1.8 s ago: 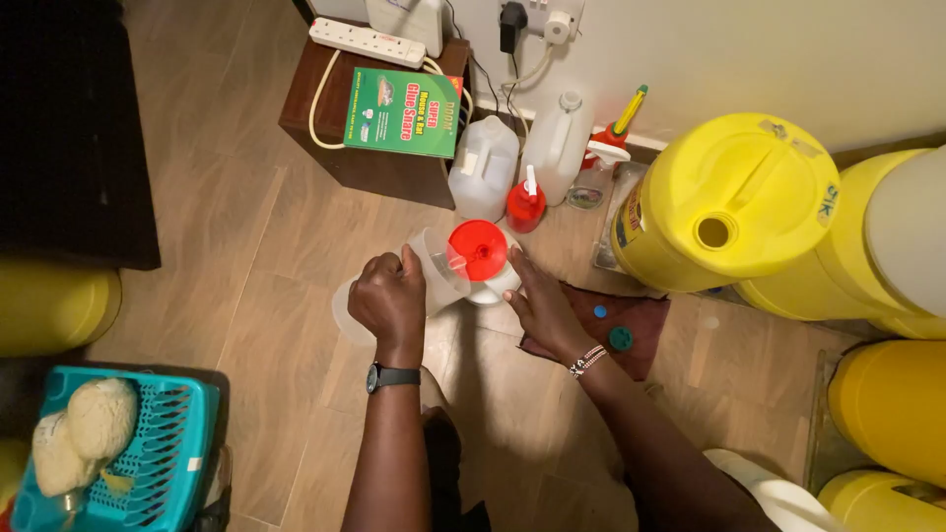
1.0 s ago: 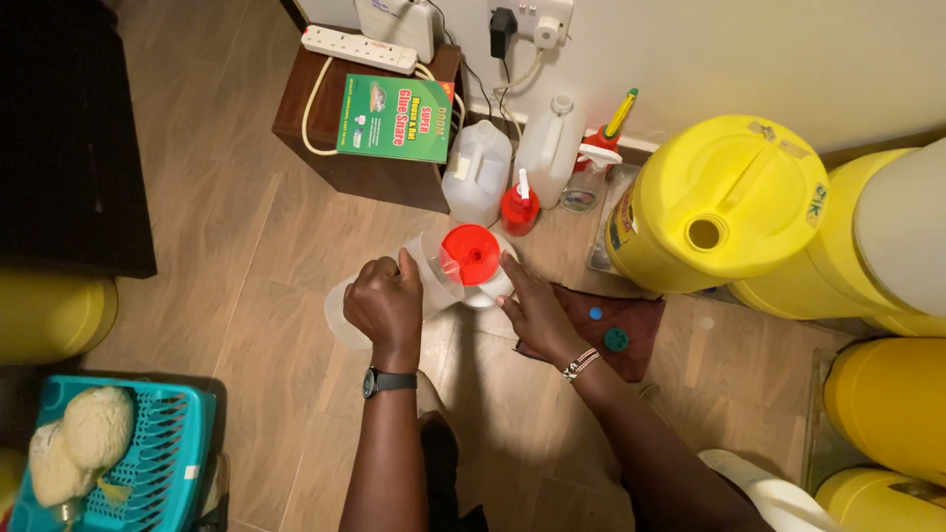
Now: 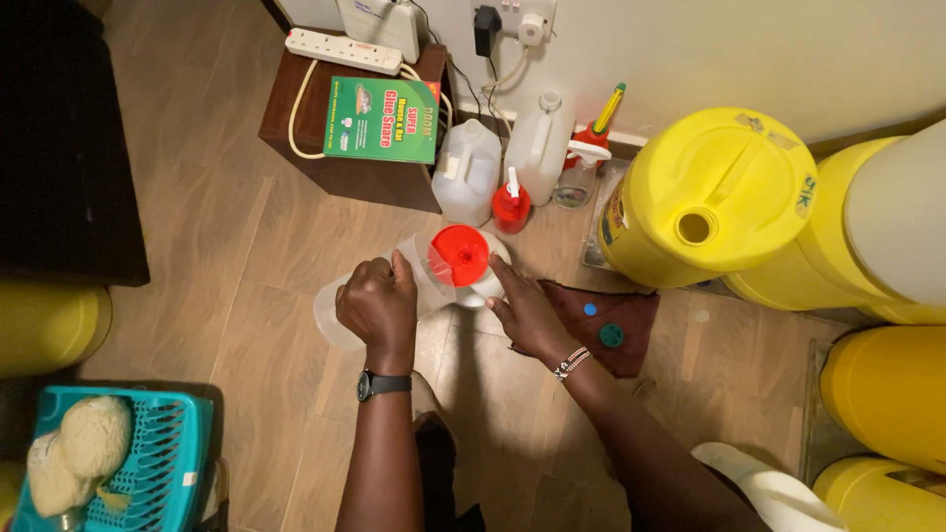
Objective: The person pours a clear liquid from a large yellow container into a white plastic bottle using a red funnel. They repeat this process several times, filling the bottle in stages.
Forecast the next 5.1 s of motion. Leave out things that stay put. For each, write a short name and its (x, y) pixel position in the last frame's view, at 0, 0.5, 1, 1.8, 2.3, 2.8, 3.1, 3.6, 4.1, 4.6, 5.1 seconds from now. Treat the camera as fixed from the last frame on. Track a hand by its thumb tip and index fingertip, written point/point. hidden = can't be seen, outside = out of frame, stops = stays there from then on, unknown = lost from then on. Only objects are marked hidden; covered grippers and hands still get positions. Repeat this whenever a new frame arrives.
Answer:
clear plastic measuring jug: (402, 287) (401, 286) (402, 286) (399, 283) (391, 284) (390, 284) (388, 285) (388, 284) (384, 285) (382, 275) (387, 254)
left hand: (392, 263)/(395, 288) (391, 262)/(400, 287) (394, 262)/(401, 284) (401, 258)/(404, 276) (404, 257)/(407, 274) (407, 254)/(409, 273) (411, 253)/(413, 273) (409, 253)/(414, 272) (403, 256)/(407, 273) (357, 259)/(361, 277) (320, 252)/(323, 293)
right hand: (488, 302)/(490, 257) (488, 301)/(489, 257) (489, 305)/(489, 257) (486, 309)/(490, 261) (487, 309)/(490, 262) (486, 311)/(490, 264) (486, 311)/(489, 264) (486, 312)/(490, 264) (486, 312)/(490, 264) (497, 311)/(499, 264) (607, 268)/(632, 227)

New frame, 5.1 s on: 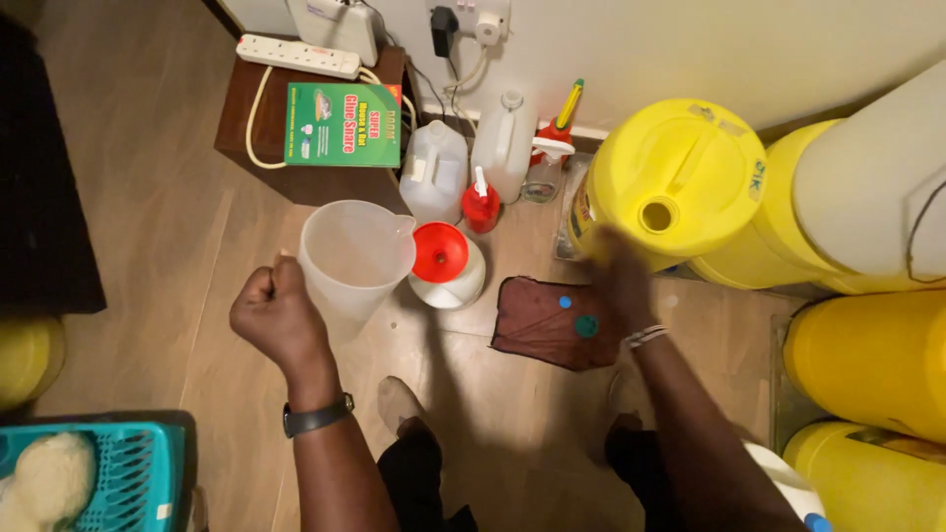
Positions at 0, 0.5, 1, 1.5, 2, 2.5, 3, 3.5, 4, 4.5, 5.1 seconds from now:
clear plastic measuring jug: (355, 260) (353, 260) (459, 265) (547, 290) (549, 331) (553, 322) (582, 325) (579, 336) (554, 363) (541, 372) (538, 380)
large open yellow jerrycan: (667, 186) (667, 186) (667, 186) (667, 186) (649, 173) (651, 172) (637, 195) (622, 219) (592, 241) (584, 247) (575, 250)
left hand: (284, 263)/(290, 305) (281, 264)/(286, 315) (384, 257)/(374, 310) (487, 275)/(480, 313) (512, 316)/(508, 343) (515, 304)/(515, 330) (551, 302)/(542, 328) (548, 304)/(545, 330) (515, 323)/(519, 346) (505, 336)/(506, 357) (503, 348)/(501, 368)
right hand: (576, 260)/(597, 219) (645, 257)/(698, 211) (634, 239)/(699, 197) (648, 256)/(686, 200) (690, 163)/(687, 153) (689, 179)/(691, 171) (661, 223)/(667, 221) (620, 253)/(638, 261) (564, 292)/(589, 295) (556, 315)/(569, 320) (549, 332)/(562, 328)

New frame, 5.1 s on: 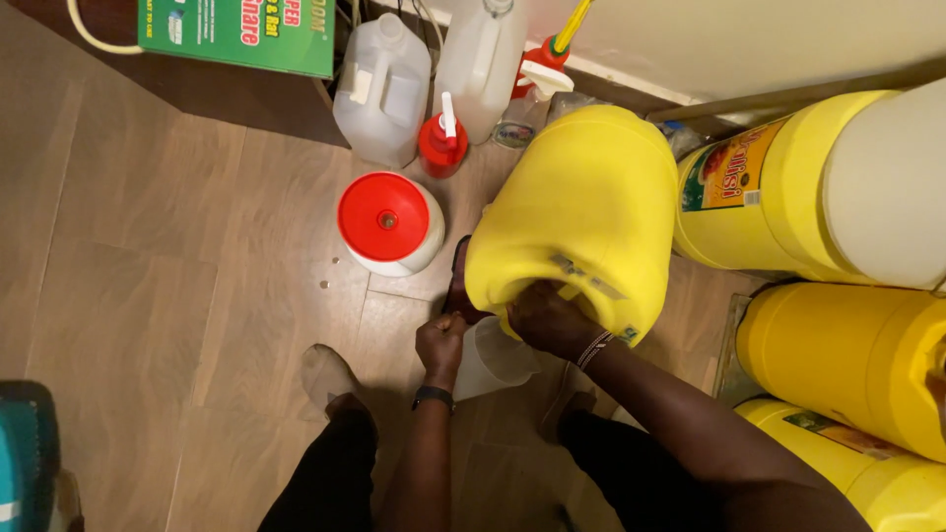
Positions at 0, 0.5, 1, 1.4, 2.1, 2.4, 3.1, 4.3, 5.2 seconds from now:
clear plastic measuring jug: (495, 358) (493, 355) (493, 350) (497, 349) (491, 353) (492, 355) (506, 344) (533, 304) (313, 303)
large open yellow jerrycan: (575, 226) (581, 225) (588, 227) (590, 225) (582, 225) (580, 224) (597, 221) (704, 134) (692, 141)
left hand: (457, 318)/(454, 342) (455, 317)/(452, 341) (455, 315)/(448, 338) (459, 314)/(450, 338) (454, 317)/(447, 341) (456, 321)/(446, 344) (468, 313)/(461, 333) (480, 288)/(477, 313) (219, 312)/(225, 344)
right hand: (517, 310)/(532, 305) (522, 304)/(539, 303) (529, 296)/(541, 304) (531, 291)/(547, 303) (522, 308)/(537, 308) (521, 307)/(538, 309) (550, 275)/(563, 285) (691, 155)/(690, 155) (536, 261)/(494, 228)

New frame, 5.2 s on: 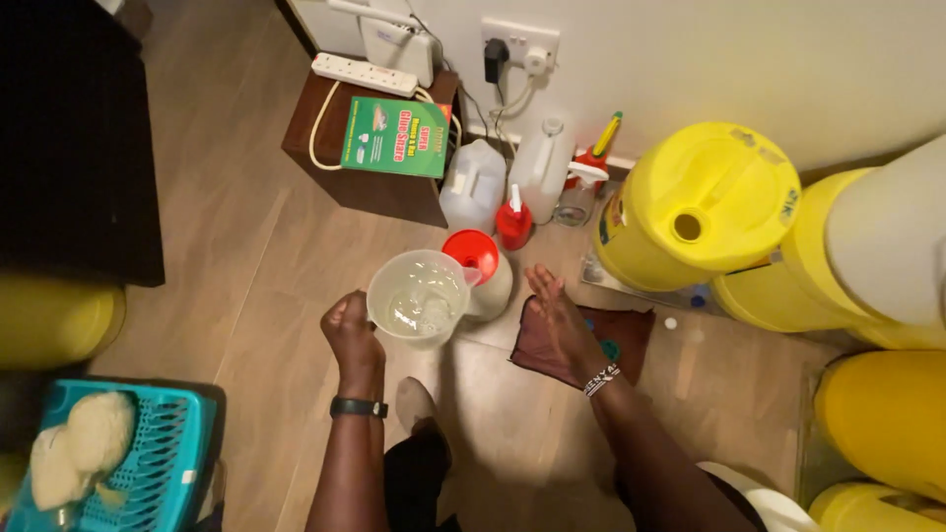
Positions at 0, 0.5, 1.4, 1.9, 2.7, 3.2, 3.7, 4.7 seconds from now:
clear plastic measuring jug: (418, 299) (399, 299) stops
right hand: (561, 277)/(538, 264) (520, 280)/(506, 255) (496, 292)/(493, 260) (490, 300)/(488, 263) (487, 306)/(487, 268) (485, 308)/(488, 269) (485, 310)/(491, 269) (482, 316)/(486, 273)

